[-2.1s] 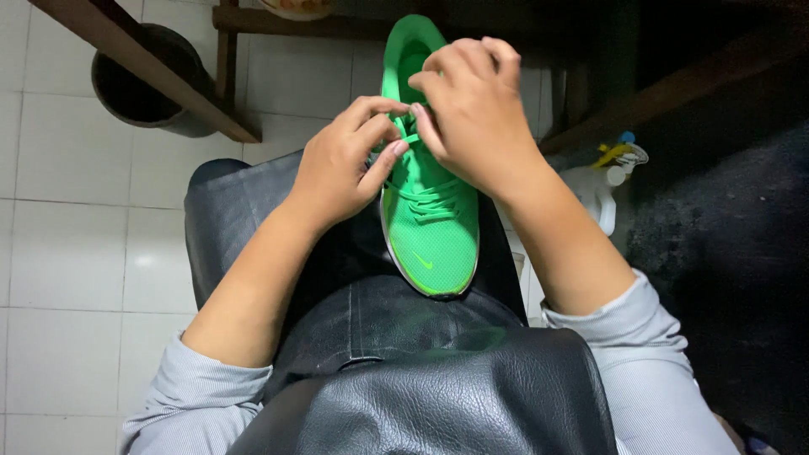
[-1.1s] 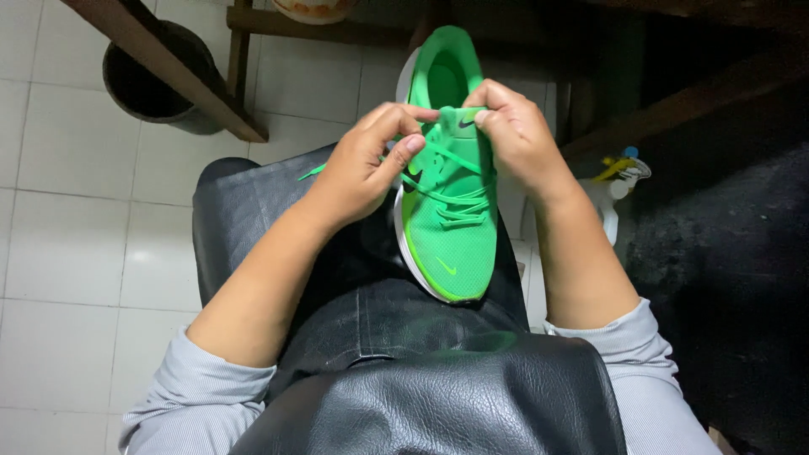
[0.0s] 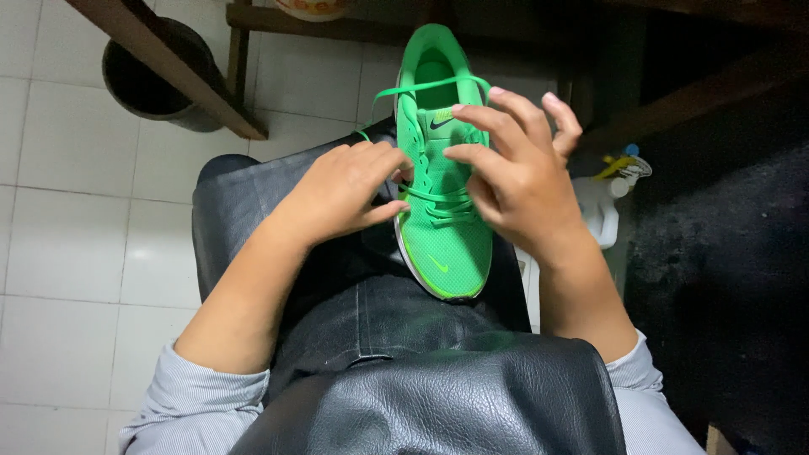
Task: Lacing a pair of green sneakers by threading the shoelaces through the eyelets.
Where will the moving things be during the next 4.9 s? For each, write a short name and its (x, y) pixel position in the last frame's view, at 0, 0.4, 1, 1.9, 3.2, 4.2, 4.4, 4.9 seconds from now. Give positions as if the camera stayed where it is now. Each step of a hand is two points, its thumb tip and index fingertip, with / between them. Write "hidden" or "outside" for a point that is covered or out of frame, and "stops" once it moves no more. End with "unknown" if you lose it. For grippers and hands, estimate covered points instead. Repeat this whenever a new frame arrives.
green shoelace: (445, 198) (447, 198) (427, 182) (414, 203) (377, 201) (421, 208) stops
left hand: (403, 212)/(403, 180) (390, 204)/(389, 184) (380, 176)/(420, 149) (362, 195)/(376, 184) (357, 138)/(369, 150) (402, 184)/(387, 203) (408, 191)/(391, 206) (412, 184)/(404, 196)
right hand: (482, 164)/(452, 159) (486, 144)/(479, 125) (446, 190)/(418, 173) (398, 211)/(390, 186) (410, 206)/(392, 196) (421, 187)/(422, 189) (421, 187)/(421, 190) (420, 180)/(429, 189)

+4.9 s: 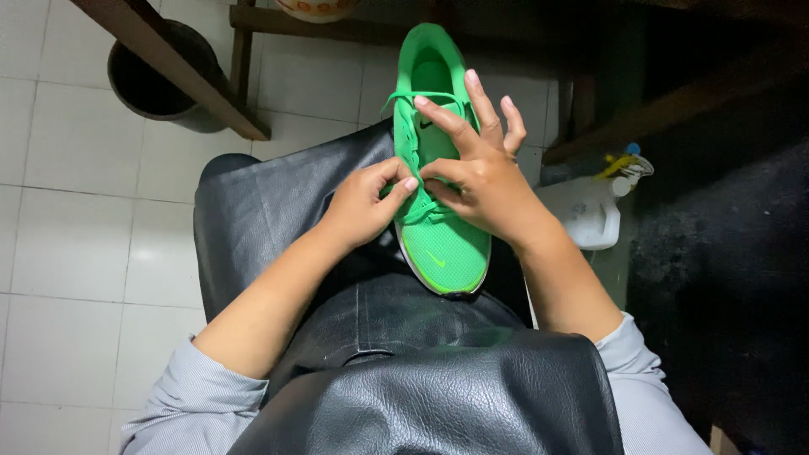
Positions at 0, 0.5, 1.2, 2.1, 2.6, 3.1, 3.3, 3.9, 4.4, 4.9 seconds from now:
green sneaker: (437, 154) (440, 169) (446, 160) (442, 169) (446, 162) stops
green shoelace: (423, 202) (447, 200) (451, 186) (440, 199) (449, 188) (457, 188) (457, 188) (457, 188) (464, 186) (456, 189)
left hand: (413, 181)/(405, 194) (429, 207)/(424, 201) (408, 182)/(411, 187) (400, 188)/(412, 188) (417, 184)/(428, 175) (431, 125)/(430, 112) (446, 127)/(429, 119) (466, 108)/(444, 121) (461, 108)/(458, 116) (413, 108)/(424, 75)
right hand: (420, 177)/(430, 187) (429, 174)/(449, 181) (560, 105)/(555, 79) (440, 177)/(442, 166) (467, 156)/(474, 152) (456, 119)/(449, 119) (465, 115)/(450, 117) (509, 112)/(501, 79) (495, 158)/(507, 140) (481, 187)/(492, 178)

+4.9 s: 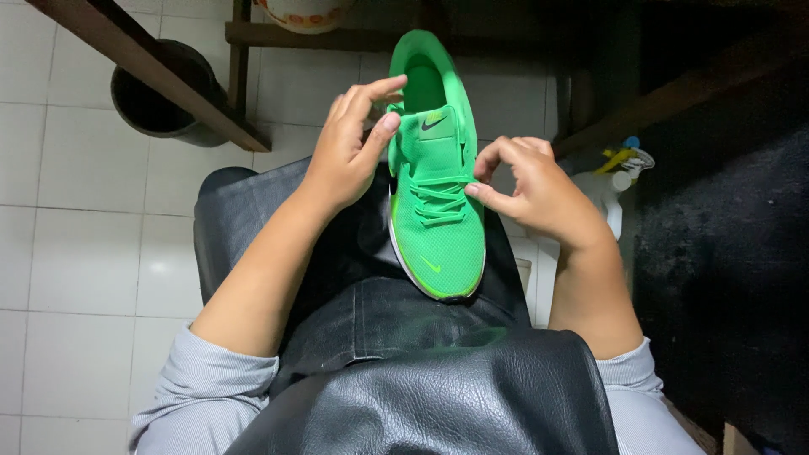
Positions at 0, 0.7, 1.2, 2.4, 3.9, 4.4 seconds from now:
green shoelace: (442, 193) (444, 193) (445, 192) (410, 187) (415, 196) (422, 203)
left hand: (393, 117)/(404, 83) (433, 96)/(417, 122) (462, 102)/(452, 109) (329, 190)/(348, 194) (370, 176)/(384, 147) (387, 169)/(384, 189)
right hand: (469, 190)/(480, 180) (474, 185)/(484, 186) (473, 184)/(484, 181) (395, 146)/(391, 95) (385, 172)/(398, 172) (393, 171)/(408, 168)

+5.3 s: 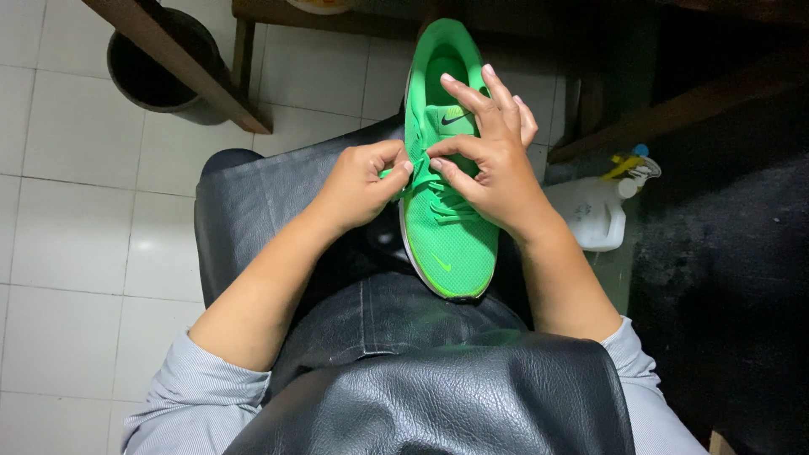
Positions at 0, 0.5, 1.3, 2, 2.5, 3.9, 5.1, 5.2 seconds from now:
green shoelace: (442, 195) (441, 193) (448, 194) (456, 188) (452, 188) (467, 187) (467, 176) (466, 177)
left hand: (407, 165)/(392, 181) (418, 158)/(395, 172) (422, 156)/(396, 145) (427, 164)/(421, 153) (420, 167)/(419, 167) (486, 108)/(467, 121) (464, 152)/(459, 149) (468, 144)/(461, 147)
right hand: (431, 163)/(429, 164) (424, 164)/(426, 166) (433, 153)/(445, 160) (457, 136)/(467, 144) (455, 152)/(458, 155) (487, 201)/(503, 195) (510, 172)/(518, 171) (510, 173)/(518, 172)

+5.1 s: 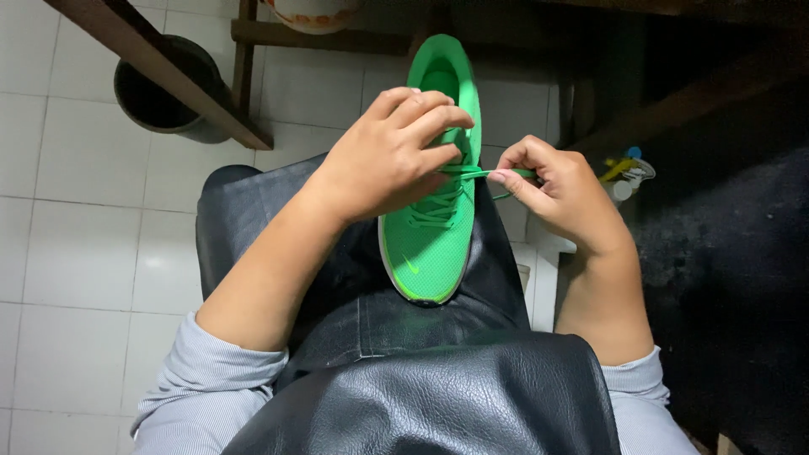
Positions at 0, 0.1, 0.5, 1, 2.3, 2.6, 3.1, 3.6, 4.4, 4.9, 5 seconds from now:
green shoelace: (453, 183) (452, 184) (440, 187) (431, 189) (435, 201) (434, 204) (434, 202) stops
left hand: (448, 160)/(442, 157) (451, 153)/(444, 156) (404, 170)/(419, 147) (376, 145)/(379, 108) (452, 151)/(452, 104) (439, 158)/(439, 148) (448, 169)/(441, 160) (444, 164)/(440, 158) (451, 166)/(446, 158) (464, 152)/(445, 163) (462, 153)/(455, 155)
right hand: (495, 178)/(503, 176) (495, 179)/(503, 177) (503, 177)/(509, 178) (475, 169)/(472, 169) (477, 170)/(478, 164) (473, 170)/(472, 167) (470, 165)/(467, 164) (473, 160)/(472, 160) (508, 180)/(512, 188) (472, 170)/(476, 177) (474, 167)/(483, 173)

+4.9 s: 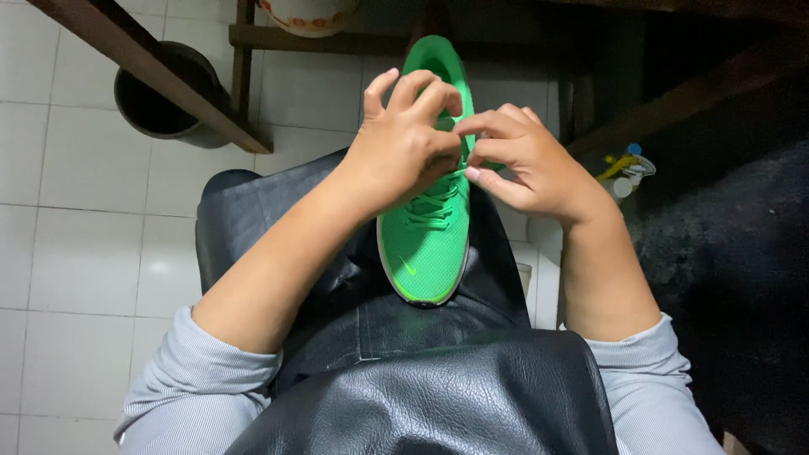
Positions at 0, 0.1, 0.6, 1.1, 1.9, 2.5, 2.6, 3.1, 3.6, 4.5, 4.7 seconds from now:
green shoelace: (435, 198) (434, 200) (429, 181) (428, 183) (434, 193) (428, 189) (428, 189) (416, 186) (403, 191) (432, 182) (431, 182)
left hand: (460, 153)/(441, 164) (458, 154)/(451, 156) (189, 188)/(195, 193) (64, 118)/(97, 130) (412, 170)/(409, 167) (399, 163)/(391, 168) (397, 163)/(391, 173) (338, 148)/(328, 163) (308, 167)/(304, 185) (451, 132)/(438, 89) (417, 130)/(440, 114)
right hand: (468, 170)/(472, 177) (470, 168)/(479, 173) (485, 169)/(491, 181) (459, 189)/(467, 183) (464, 176)/(461, 167) (424, 129)/(433, 124) (429, 118)/(442, 131) (417, 110)/(409, 93) (383, 164)/(386, 156) (494, 131)/(496, 100) (509, 128)/(496, 127)

